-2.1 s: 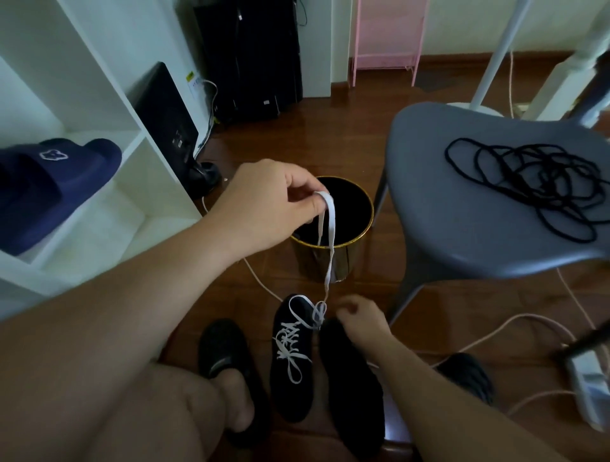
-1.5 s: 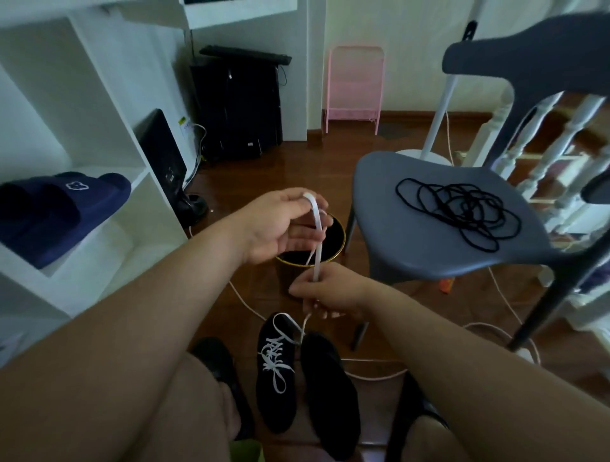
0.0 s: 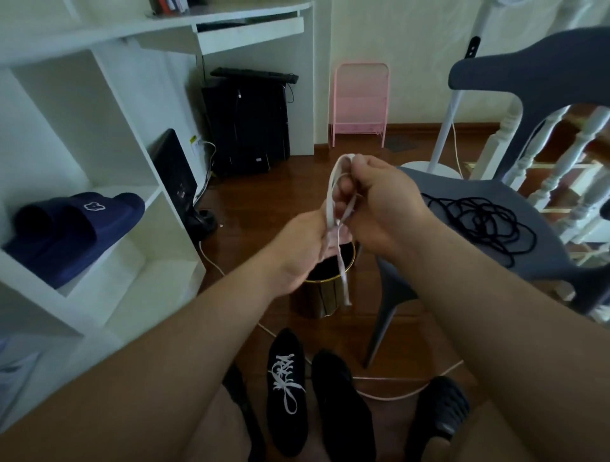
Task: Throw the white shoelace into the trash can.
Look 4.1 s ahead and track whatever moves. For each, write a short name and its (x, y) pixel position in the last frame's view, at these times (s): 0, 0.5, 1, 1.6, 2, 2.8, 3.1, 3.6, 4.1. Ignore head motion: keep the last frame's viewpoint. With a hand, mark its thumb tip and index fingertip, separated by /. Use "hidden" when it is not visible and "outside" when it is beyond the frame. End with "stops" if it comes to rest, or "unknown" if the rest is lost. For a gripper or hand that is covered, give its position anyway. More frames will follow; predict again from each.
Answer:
white shoelace: (332, 205) (330, 232) (329, 210) (317, 210) (315, 241) (333, 243) (316, 242) (324, 269) (324, 269)
black shoelace: (481, 223) (481, 223) (481, 223) (481, 223) (481, 223) (481, 223) (481, 223) (481, 223) (472, 214)
left hand: (347, 208)/(364, 216) (324, 179)/(328, 214) (326, 199)/(338, 226) (293, 179)/(297, 193) (283, 174)/(300, 190) (334, 220)/(334, 226) (300, 207)/(298, 229) (334, 207)/(320, 218) (431, 222)/(436, 205)
right hand: (348, 163)/(334, 170) (316, 226)/(309, 238) (338, 186)/(340, 193) (320, 207)/(335, 198) (332, 251)/(333, 254) (356, 239)/(351, 223) (378, 241)/(374, 233) (423, 210)/(416, 208) (464, 244)/(464, 245)

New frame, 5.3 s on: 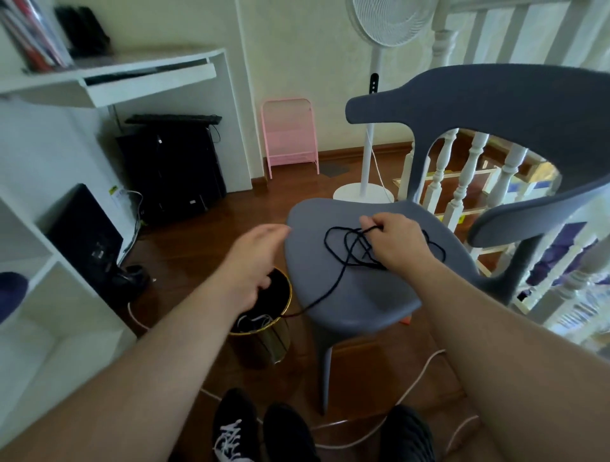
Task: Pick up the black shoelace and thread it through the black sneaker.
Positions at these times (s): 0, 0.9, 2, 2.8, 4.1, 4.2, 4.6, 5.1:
black shoelace: (345, 259) (239, 234) (230, 268) (232, 326) (292, 337) (302, 341) (309, 347) (299, 388)
black sneaker without white lace: (288, 435) (288, 435) (288, 435) (288, 435) (288, 435) (288, 435) outside (240, 407)
left hand: (283, 228)/(289, 229) (126, 190)/(136, 217) (173, 208)/(180, 216) (286, 249)/(286, 267) (302, 289)/(316, 299) (267, 315)/(280, 323) outside (237, 356)/(218, 374)
right hand: (363, 217)/(373, 241) (371, 235)/(373, 248) (386, 231)/(379, 228) (308, 214)/(285, 212) (309, 301)/(314, 316) (317, 304)/(324, 321) (321, 327)/(328, 343) (283, 322)/(314, 352)

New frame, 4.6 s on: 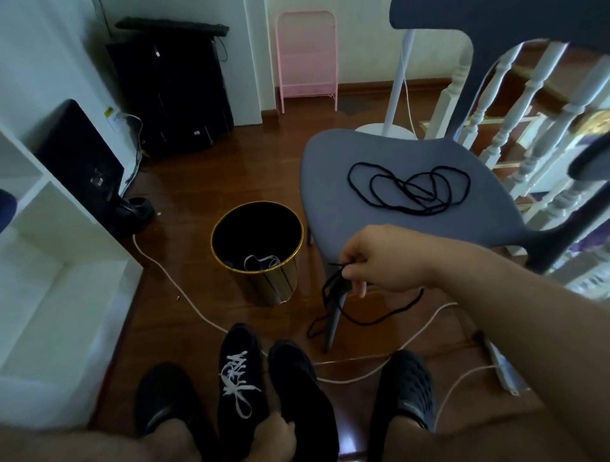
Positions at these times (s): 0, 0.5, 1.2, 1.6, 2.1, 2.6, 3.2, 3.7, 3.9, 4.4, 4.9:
black shoelace: (335, 291) (333, 315) (315, 173) (249, 155) (256, 306) (284, 263) (281, 281) (289, 289) (275, 287) (315, 303) (306, 201)
black sneaker without white lace: (305, 400) (252, 347) (198, 213) outside outside (81, 134) hidden (51, 127) (81, 129) (227, 238) (241, 239)
left hand: (294, 414)/(279, 404) (247, 293)/(227, 311) (204, 192)/(210, 163) (238, 141)/(260, 131) (232, 144)/(235, 140) (223, 164)/(230, 130) (210, 158)/(209, 126) (240, 182)/(254, 173) (243, 190)/(252, 174) (274, 234)/(312, 188) (272, 218)/(250, 154)
right hand: (342, 270)/(350, 288) (303, 260)/(338, 296) (307, 169)/(305, 160) (235, 156)/(243, 158) (186, 198)/(201, 198) (245, 145)/(233, 149) (249, 150)/(251, 164) (255, 186)/(266, 184) (217, 232)/(254, 170) (308, 213)/(288, 200) (324, 208)/(312, 202)

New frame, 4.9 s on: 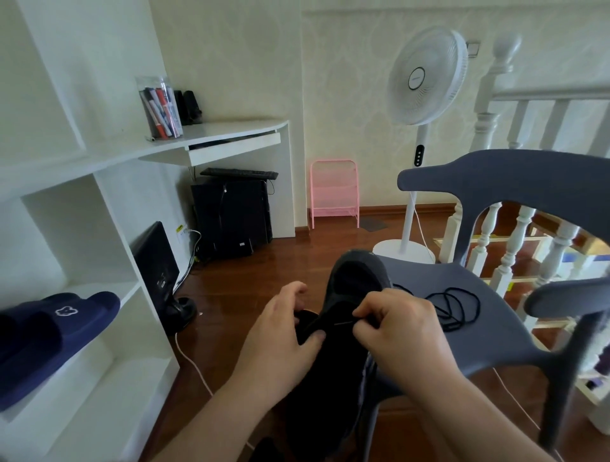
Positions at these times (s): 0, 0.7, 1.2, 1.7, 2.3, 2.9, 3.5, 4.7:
black shoelace: (351, 321) (304, 341) (325, 332) (379, 441) outside outside (348, 287) (334, 297)
black sneaker without white lace: (334, 348) (340, 389) (330, 381) (339, 354) (342, 353) (344, 351) (325, 322) (339, 342)
left hand: (325, 331)/(313, 287) (323, 349)/(321, 359) (317, 332)/(325, 340) (319, 312)/(324, 306) (326, 311)/(331, 290) (336, 320)/(326, 290) (289, 294)/(287, 278) (314, 301)/(299, 307)
right hand: (362, 326)/(355, 322) (309, 343)/(307, 346) (338, 326)/(337, 337) (342, 307)/(334, 314) (340, 301)/(336, 295) (340, 309)/(348, 297) (349, 307)/(366, 303) (354, 297)/(367, 310)

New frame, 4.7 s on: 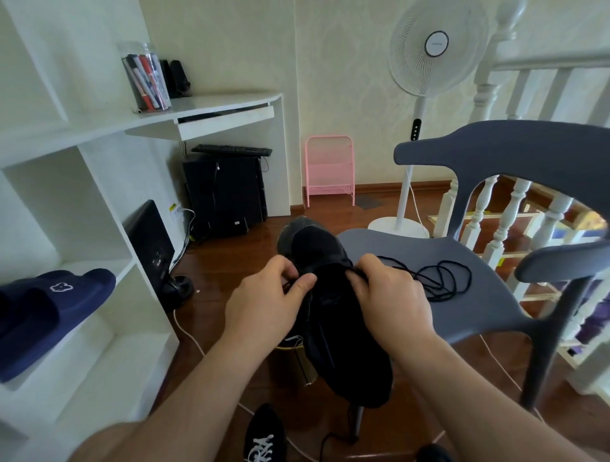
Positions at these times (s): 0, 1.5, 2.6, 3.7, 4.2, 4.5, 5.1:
black shoelace: (329, 267) (305, 251) (296, 268) (286, 277) (303, 401) (338, 382) (327, 282)
black sneaker without white lace: (334, 310) (357, 260) (329, 283) (320, 274) (323, 276) (311, 283) (269, 277)
left hand: (309, 271)/(294, 277) (273, 276)/(272, 286) (292, 260)/(292, 261) (273, 261)/(280, 262) (317, 285)/(294, 268) (276, 268)/(278, 265) (233, 267)/(231, 245)
right hand: (349, 267)/(362, 280) (393, 229)/(388, 243) (349, 247)/(349, 252) (348, 241)/(347, 251) (348, 241)/(348, 252) (340, 245)/(343, 273) (353, 332)/(371, 340)

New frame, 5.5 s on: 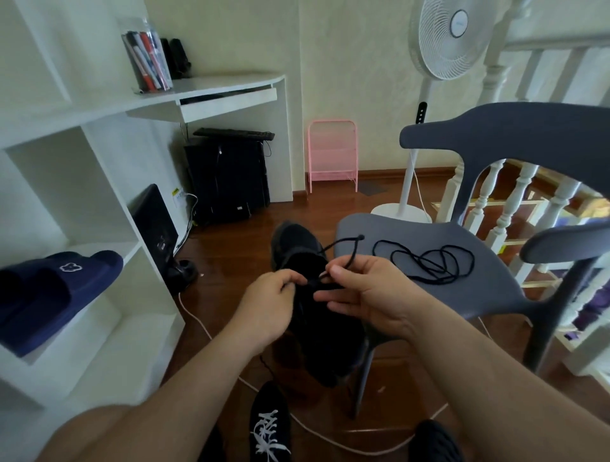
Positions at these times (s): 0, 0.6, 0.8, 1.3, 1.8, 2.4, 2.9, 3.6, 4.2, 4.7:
black shoelace: (349, 248) (377, 245) (355, 253) (343, 241) (351, 253) (337, 260) (393, 305) (322, 250) (323, 255) (343, 243)
black sneaker without white lace: (319, 305) (343, 314) (331, 300) (344, 312) (336, 305) (321, 305) (317, 291) (325, 296) (335, 302) (313, 277)
left hand: (289, 277)/(306, 283) (327, 281)/(328, 307) (309, 271)/(315, 294) (330, 272)/(319, 309) (316, 281)/(322, 297) (302, 270)/(311, 295) (291, 263)/(297, 254) (300, 253)/(316, 251) (319, 278)/(324, 254) (289, 255)/(279, 221)
right hand: (328, 270)/(324, 269) (339, 256)/(346, 252) (308, 315)/(318, 309) (332, 255)/(329, 262) (370, 235)/(373, 230) (311, 308)/(306, 304) (378, 228)/(375, 234) (324, 254)/(318, 258) (328, 258)/(327, 260) (341, 273)/(358, 277)

